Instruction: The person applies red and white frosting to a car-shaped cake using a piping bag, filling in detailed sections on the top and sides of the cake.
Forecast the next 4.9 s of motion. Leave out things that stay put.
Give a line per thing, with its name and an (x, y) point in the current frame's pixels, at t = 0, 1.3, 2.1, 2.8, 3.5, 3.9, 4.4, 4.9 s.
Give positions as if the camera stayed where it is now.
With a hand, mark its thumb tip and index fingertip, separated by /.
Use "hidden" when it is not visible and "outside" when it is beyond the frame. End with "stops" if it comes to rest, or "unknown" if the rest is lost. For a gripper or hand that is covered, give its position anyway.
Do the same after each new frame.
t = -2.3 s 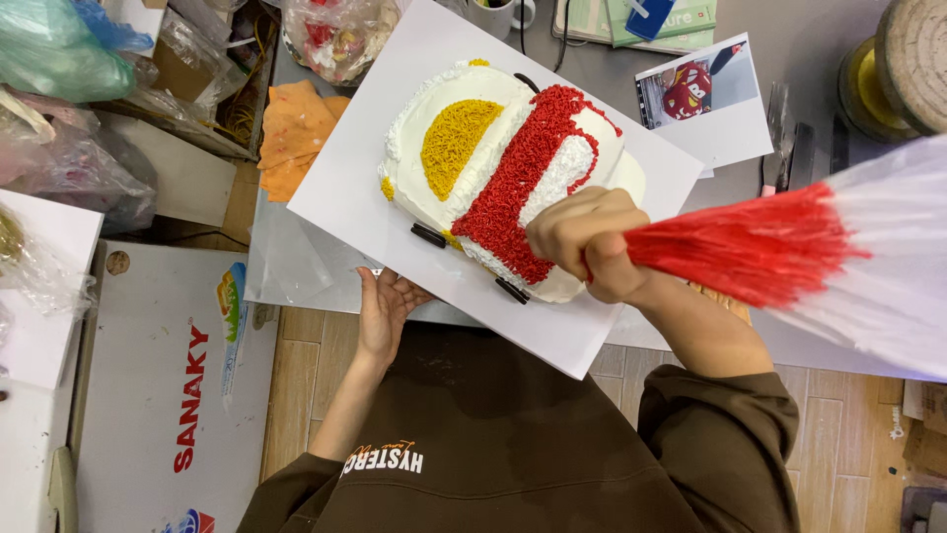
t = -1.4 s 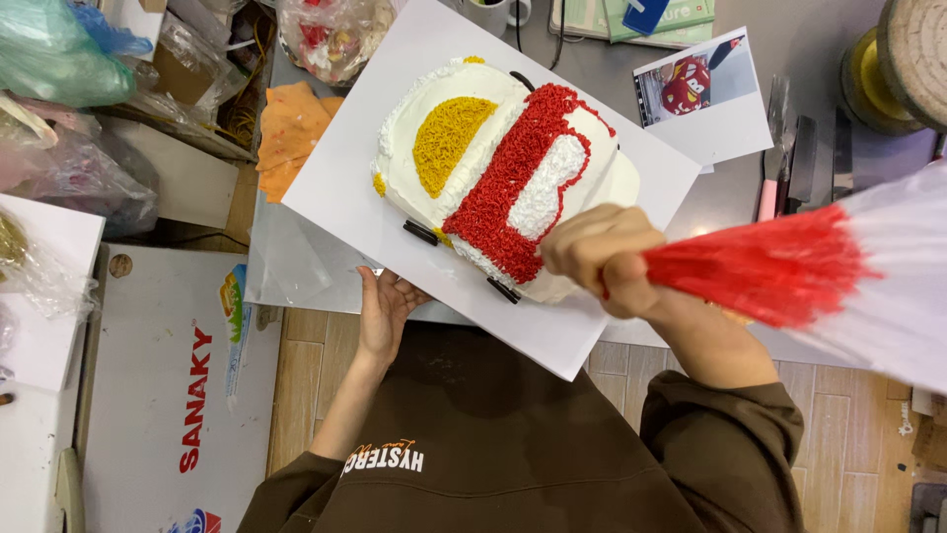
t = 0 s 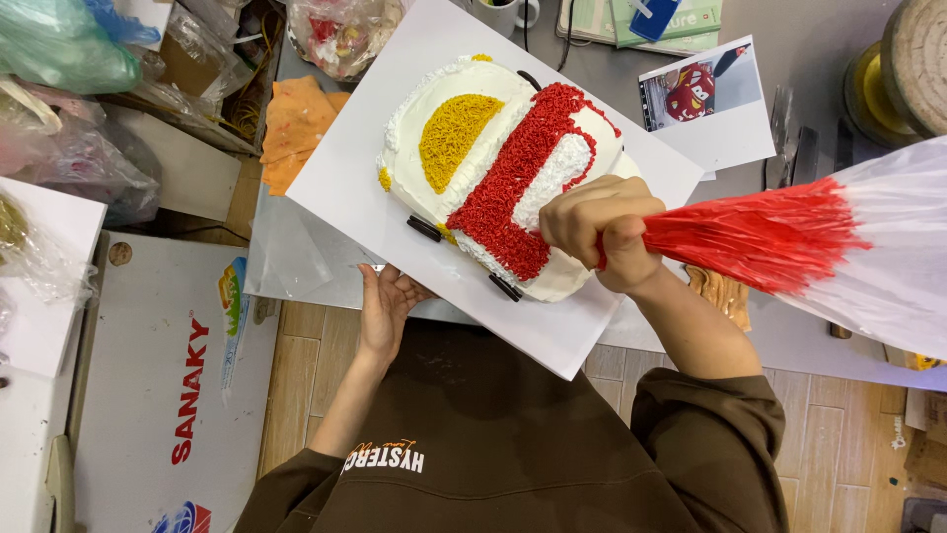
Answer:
piping bag of red frosting: (769, 240) (760, 258) (788, 270) (808, 240) (826, 229) (830, 219) (838, 212) (825, 200)
left hand: (361, 264)/(423, 260) (367, 263)/(429, 260) (367, 263)/(428, 258) (360, 261)/(422, 252) (351, 258)/(412, 256) (337, 254)/(396, 248) (330, 255)/(385, 245) (331, 260)/(386, 247)
right hand: (643, 227)/(606, 262) (616, 232)/(593, 257) (677, 237)/(633, 260) (708, 194)/(646, 230) (735, 171)/(669, 211) (737, 164)/(673, 205) (741, 155)/(672, 200) (713, 156)/(651, 195)

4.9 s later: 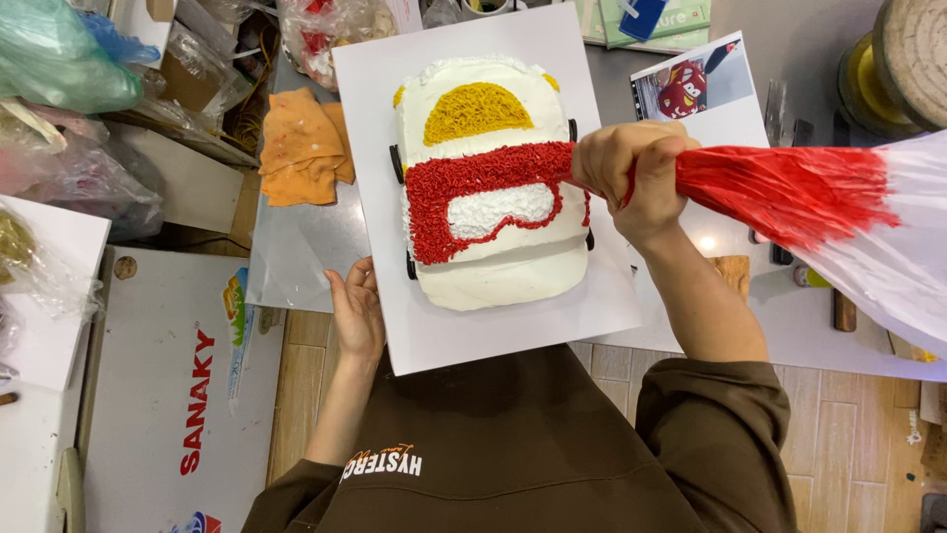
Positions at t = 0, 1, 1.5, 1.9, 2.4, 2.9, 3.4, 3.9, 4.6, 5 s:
piping bag of red frosting: (792, 192) outside (317, 441) (302, 436) (404, 437) (385, 401) (396, 451) outside (809, 257) (774, 180)
car-shaped cake on white board: (491, 185) (490, 189) (490, 189) (490, 189) (490, 189) (490, 189) (490, 189) (490, 189) (478, 208) (475, 205)
left hand: (327, 273)/(381, 259) (249, 319)/(279, 290) (321, 430)/(313, 401) (291, 427)/(273, 377) (387, 443)/(390, 404) (378, 415)/(391, 404) (389, 501)/(399, 498) (371, 511)/(372, 466) (356, 276)/(367, 260) (350, 269)/(367, 264)
right hand: (677, 154)/(628, 196) (641, 521)/(621, 444) (281, 486)/(271, 418) (431, 413)/(464, 362) (392, 402)/(395, 391) (321, 370)/(325, 354) (330, 367)/(335, 354) (671, 448)/(623, 432) (781, 193)/(695, 227) (735, 155)/(637, 204)

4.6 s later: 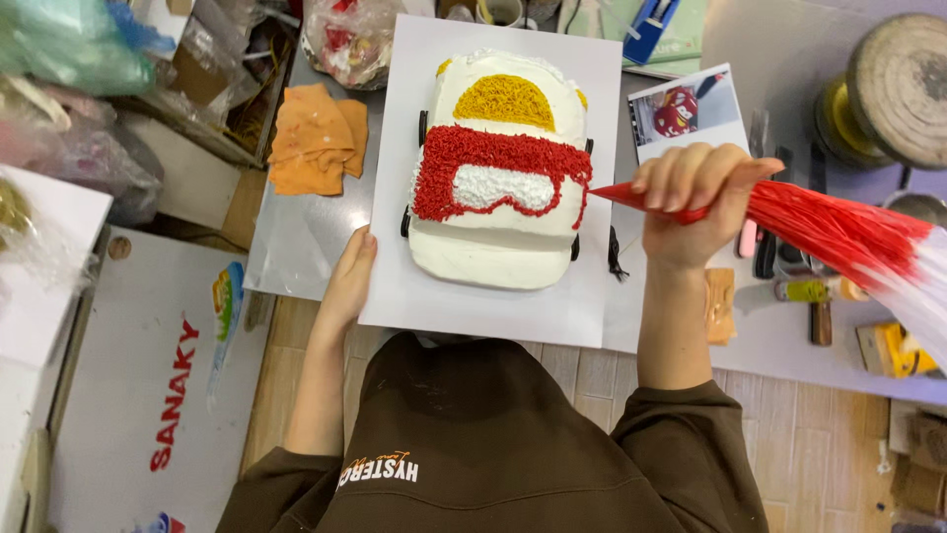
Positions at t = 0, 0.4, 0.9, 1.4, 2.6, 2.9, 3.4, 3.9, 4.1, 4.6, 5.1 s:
piping bag of red frosting: (806, 225) (780, 142) (759, 143) (769, 155) (795, 202) (803, 200) (797, 222) (791, 236) (797, 223) (792, 231) (788, 259)
right hand: (784, 165)/(703, 198) (746, 118)/(652, 167) (730, 116)/(649, 173) (734, 122)/(655, 181) (757, 166)/(675, 217) (765, 166)/(686, 217) (768, 191)/(682, 231) (751, 213)/(668, 258) (775, 201)/(680, 242) (750, 209)/(665, 250) (743, 230)/(666, 271)

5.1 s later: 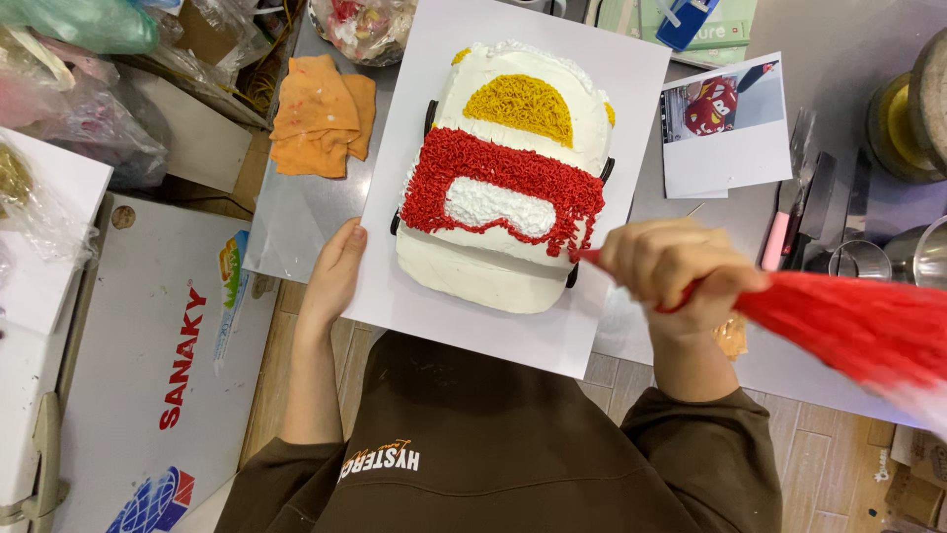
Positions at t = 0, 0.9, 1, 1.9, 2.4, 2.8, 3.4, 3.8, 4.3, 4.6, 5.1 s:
piping bag of red frosting: (806, 311) (801, 314) (801, 319) (808, 313) (829, 272) (826, 246) (814, 238) (821, 219) (824, 237) (820, 337) (834, 348)
car-shaped cake on white board: (505, 178) (504, 176) (505, 176) (503, 182) (501, 184) (500, 182) (501, 182) (503, 180) (502, 179) (514, 189) (528, 185)
left hand: (361, 226)/(382, 224) (359, 225)/(381, 223) (359, 226)/(381, 223) (358, 225)/(377, 222) (358, 221)/(377, 220) (356, 221)/(375, 221) (357, 220)/(375, 219) (357, 223)/(376, 219) (357, 225)/(377, 222) (380, 250)/(396, 245) (422, 318)/(415, 293)
right hand: (759, 277)/(671, 304) (766, 280)/(677, 305) (744, 288)/(667, 304) (754, 274)/(683, 296) (790, 235)/(704, 268) (795, 207)/(697, 248) (784, 194)/(690, 239) (804, 180)/(703, 226) (811, 206)/(711, 246) (777, 299)/(690, 309) (918, 395)/(887, 329)

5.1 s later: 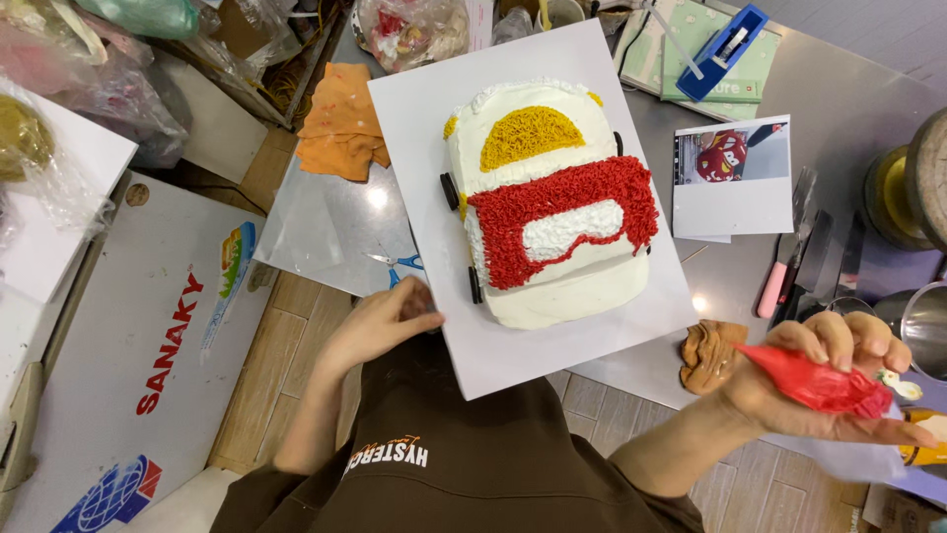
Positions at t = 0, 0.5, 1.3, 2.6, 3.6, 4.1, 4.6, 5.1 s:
piping bag of red frosting: (832, 392) (804, 382) (779, 323) (805, 334) (806, 319) (805, 345) (813, 341) (834, 307)
car-shaped cake on white board: (550, 206) (546, 202) (531, 190) (538, 192) (534, 196) stops
left hand: (433, 322)/(428, 297) (379, 332)/(414, 346) (444, 305)/(452, 276) (421, 283)/(455, 270) (407, 278)/(440, 258) (405, 275)/(437, 257) stops
right hand: (908, 444)/(883, 379) (884, 360)/(816, 347) (794, 309)/(724, 346) (774, 307)/(677, 304) (779, 283)/(681, 286) (773, 312)/(675, 313) (793, 301)/(697, 299) (836, 274)/(735, 267)

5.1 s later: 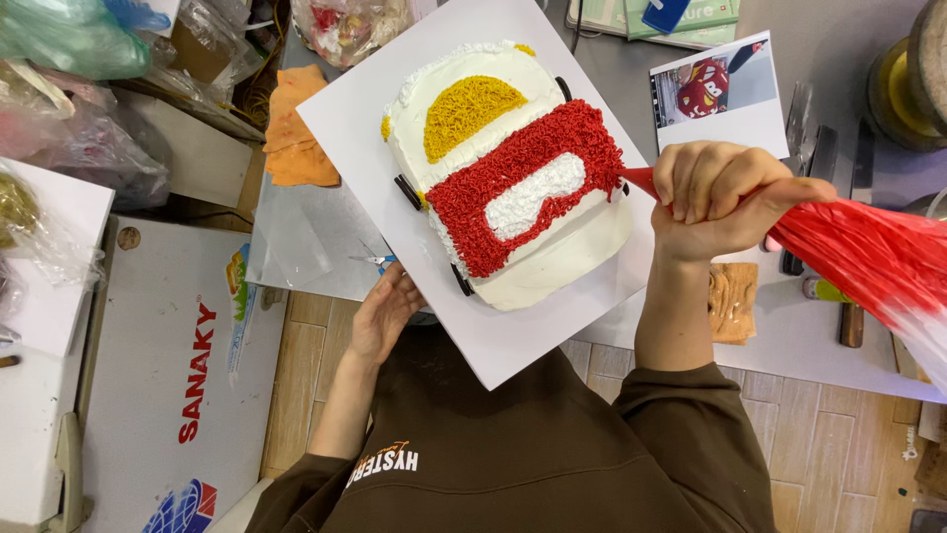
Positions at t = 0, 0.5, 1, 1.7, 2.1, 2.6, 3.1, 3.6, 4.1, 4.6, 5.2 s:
piping bag of red frosting: (829, 240) (822, 268) (821, 270) (794, 318) (819, 279) (871, 321) (703, 310) (658, 360) (768, 352) (813, 233) (806, 242)
car-shaped cake on white board: (503, 175) (505, 173) (503, 170) (505, 174) (500, 173) (507, 173) (506, 177) (522, 179) (508, 162) (526, 159) (525, 161)
left hand: (385, 281)/(420, 256) (383, 281)/(418, 256) (387, 279)/(423, 255) (397, 283)/(431, 257) (393, 282)/(426, 257) (383, 281)/(418, 263) (404, 279)/(437, 271) (473, 295)/(482, 299) (501, 299)/(506, 300) (515, 302)/(520, 297) (517, 303)/(523, 305)
right hand: (825, 204)/(719, 215) (796, 224)/(702, 236) (798, 231)/(705, 235) (738, 283)/(650, 287) (801, 243)/(701, 247) outside/(901, 331) (800, 320)/(741, 298) (727, 373)/(679, 350) (827, 341)/(760, 362) (763, 280)/(657, 278) (741, 262)/(649, 269)

